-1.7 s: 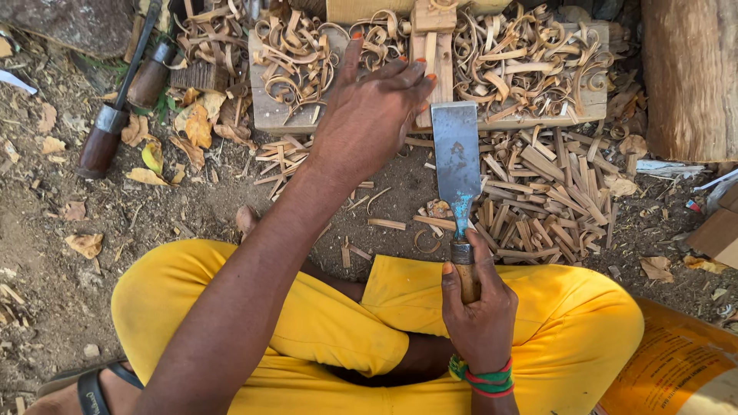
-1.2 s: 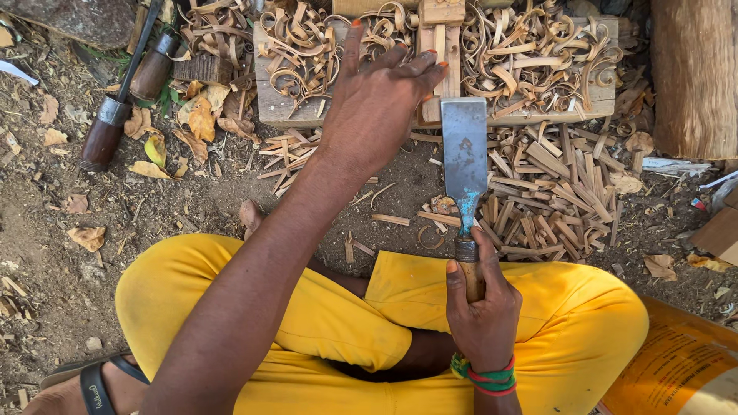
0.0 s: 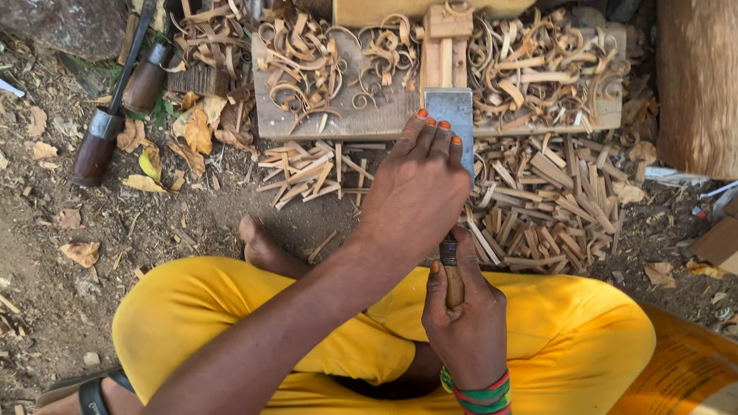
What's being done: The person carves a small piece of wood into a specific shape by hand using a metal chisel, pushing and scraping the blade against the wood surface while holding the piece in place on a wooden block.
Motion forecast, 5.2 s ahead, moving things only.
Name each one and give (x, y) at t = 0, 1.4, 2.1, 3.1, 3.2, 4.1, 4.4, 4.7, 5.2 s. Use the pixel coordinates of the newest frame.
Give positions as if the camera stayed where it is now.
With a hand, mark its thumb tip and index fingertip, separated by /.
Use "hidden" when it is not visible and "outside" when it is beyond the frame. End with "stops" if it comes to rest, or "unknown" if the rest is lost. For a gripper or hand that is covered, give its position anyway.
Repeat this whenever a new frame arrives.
wide metal chisel with wooden handle: (450, 194) (484, 214) (465, 209) (461, 199) (460, 187) (499, 206) (491, 202) stops
left hand: (443, 180)/(444, 141) (405, 116)/(446, 77) (413, 115)/(451, 73) (454, 177)/(457, 148) (454, 171)/(457, 141) (424, 121)/(452, 87) (425, 111)/(445, 95) (422, 109)/(433, 102) (443, 110)/(445, 91)
right hand: (438, 268)/(454, 227) (466, 280)/(493, 248) (453, 277)/(471, 242) (451, 266)/(468, 227) (445, 253)/(463, 214) (475, 268)/(497, 237) (468, 264)/(491, 234) stops

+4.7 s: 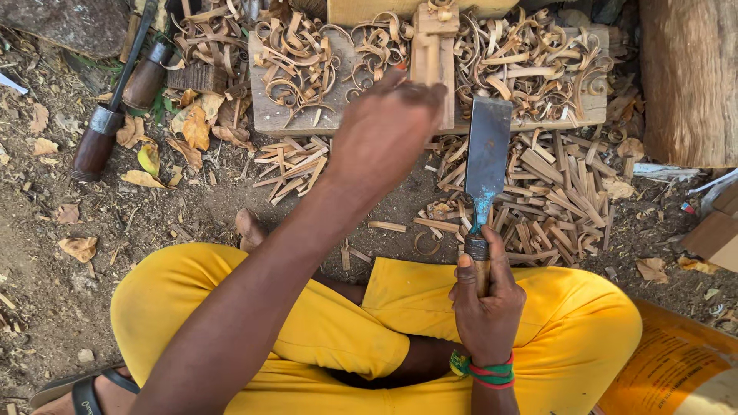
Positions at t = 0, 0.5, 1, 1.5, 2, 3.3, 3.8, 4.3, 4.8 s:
wide metal chisel with wooden handle: (482, 198) (483, 196) (480, 199) (474, 205) (468, 207) (454, 206) stops
left hand: (415, 106)/(425, 100) (436, 108)/(437, 89) (434, 111)/(437, 75) (419, 109)/(432, 82) (398, 111)/(437, 74) (401, 115)/(436, 75) stops
right hand: (461, 257)/(484, 228) (461, 257)/(483, 228) (460, 260)/(482, 230) (456, 270)/(480, 239) (449, 271)/(474, 237) (440, 272)/(463, 239) stops

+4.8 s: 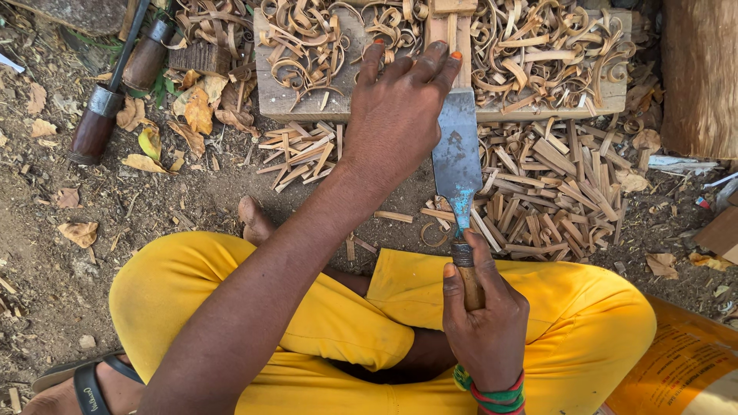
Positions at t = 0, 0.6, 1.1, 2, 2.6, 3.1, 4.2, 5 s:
wide metal chisel with wooden handle: (460, 196) (472, 191) (459, 198) (467, 124) (483, 183) (479, 185) (476, 185) (462, 197)
left hand: (412, 104)/(447, 61) (413, 107)/(445, 61) (439, 167)/(445, 148) (453, 121)/(473, 79) (417, 108)/(458, 74) (434, 103)/(447, 74) (429, 99)/(442, 80) (409, 96)/(451, 77)
right hand: (450, 266)/(470, 233) (469, 255)/(485, 226) (449, 264)/(464, 230) (451, 198)/(472, 162) (466, 248)/(484, 219) (464, 247)/(481, 218) (457, 247)/(475, 216) (448, 262)/(468, 231)

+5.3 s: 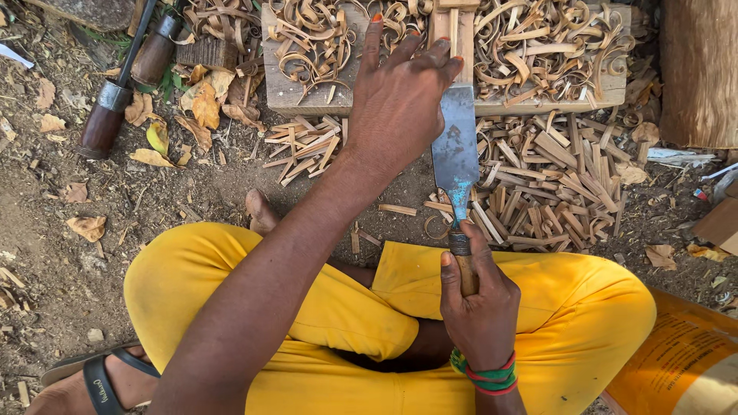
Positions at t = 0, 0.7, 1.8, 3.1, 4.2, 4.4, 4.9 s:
wide metal chisel with wooden handle: (458, 188) (457, 189) (468, 185) (515, 171) (470, 189) (468, 188) (469, 180)
left hand: (413, 98)/(453, 66) (414, 97)/(452, 65) (418, 100)/(455, 65) (418, 86)/(451, 65) (407, 80)/(451, 58) (405, 88)/(451, 60) (449, 149)/(454, 127)
right hand: (445, 255)/(466, 224) (447, 254)/(467, 223) (462, 251)/(477, 221) (486, 233)/(505, 201) (453, 253)/(476, 221) (453, 252)/(474, 221) (456, 250)/(473, 212)

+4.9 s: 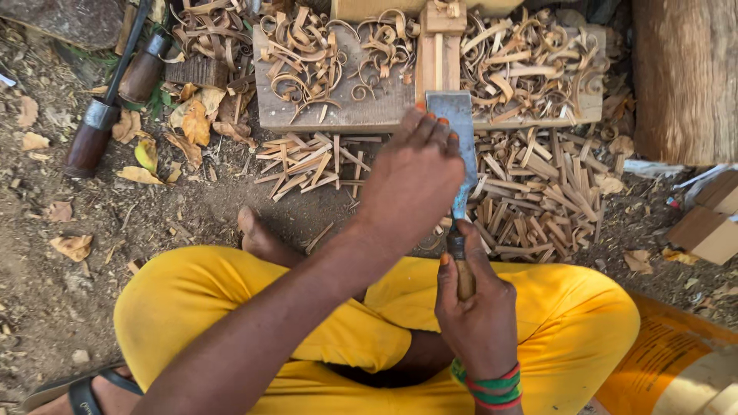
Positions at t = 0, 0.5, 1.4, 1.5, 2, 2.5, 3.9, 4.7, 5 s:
wide metal chisel with wooden handle: (458, 194) (448, 130) (463, 196) (464, 198) (460, 185) (448, 134) (454, 192) (451, 170) (447, 167)
left hand: (438, 163)/(442, 142) (430, 106)/(443, 73) (415, 108)/(435, 77) (398, 108)/(436, 77) (437, 142)/(447, 108) (440, 116)/(441, 101) (415, 108)/(433, 76) (426, 104)/(438, 74) (426, 101)/(434, 78)
right hand: (446, 261)/(462, 224) (432, 194)/(444, 152) (448, 256)/(468, 225) (450, 259)/(468, 228) (451, 248)/(464, 212) (438, 203)/(448, 169) (441, 247)/(453, 222) (432, 218)/(449, 189) (429, 221)/(448, 189)

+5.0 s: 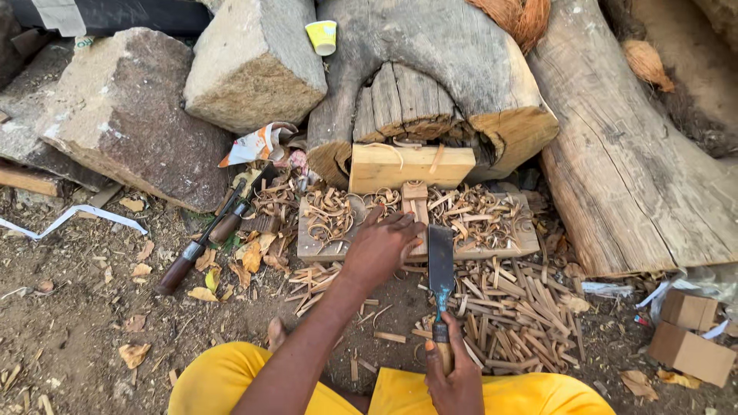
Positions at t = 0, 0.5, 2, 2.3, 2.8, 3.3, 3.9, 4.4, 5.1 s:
wide metal chisel with wooden handle: (441, 294) (440, 294) (430, 302) (426, 305) (441, 297) (471, 307) (446, 303) (450, 303) (456, 305)
left hand: (416, 242)/(421, 227) (419, 250)/(418, 233) (414, 249)/(409, 240) (414, 250)/(408, 241) (421, 248)/(418, 237) (418, 247)/(408, 234) (419, 243)/(416, 228) (409, 243)/(408, 227) (417, 267)/(418, 226)
right hand: (430, 342)/(444, 314) (426, 338)/(444, 310) (418, 354)/(437, 317) (410, 355)/(433, 323) (427, 335)/(450, 305) (465, 368)/(478, 333) (441, 355)/(457, 322) (444, 358)/(464, 326) (450, 359)/(467, 328)

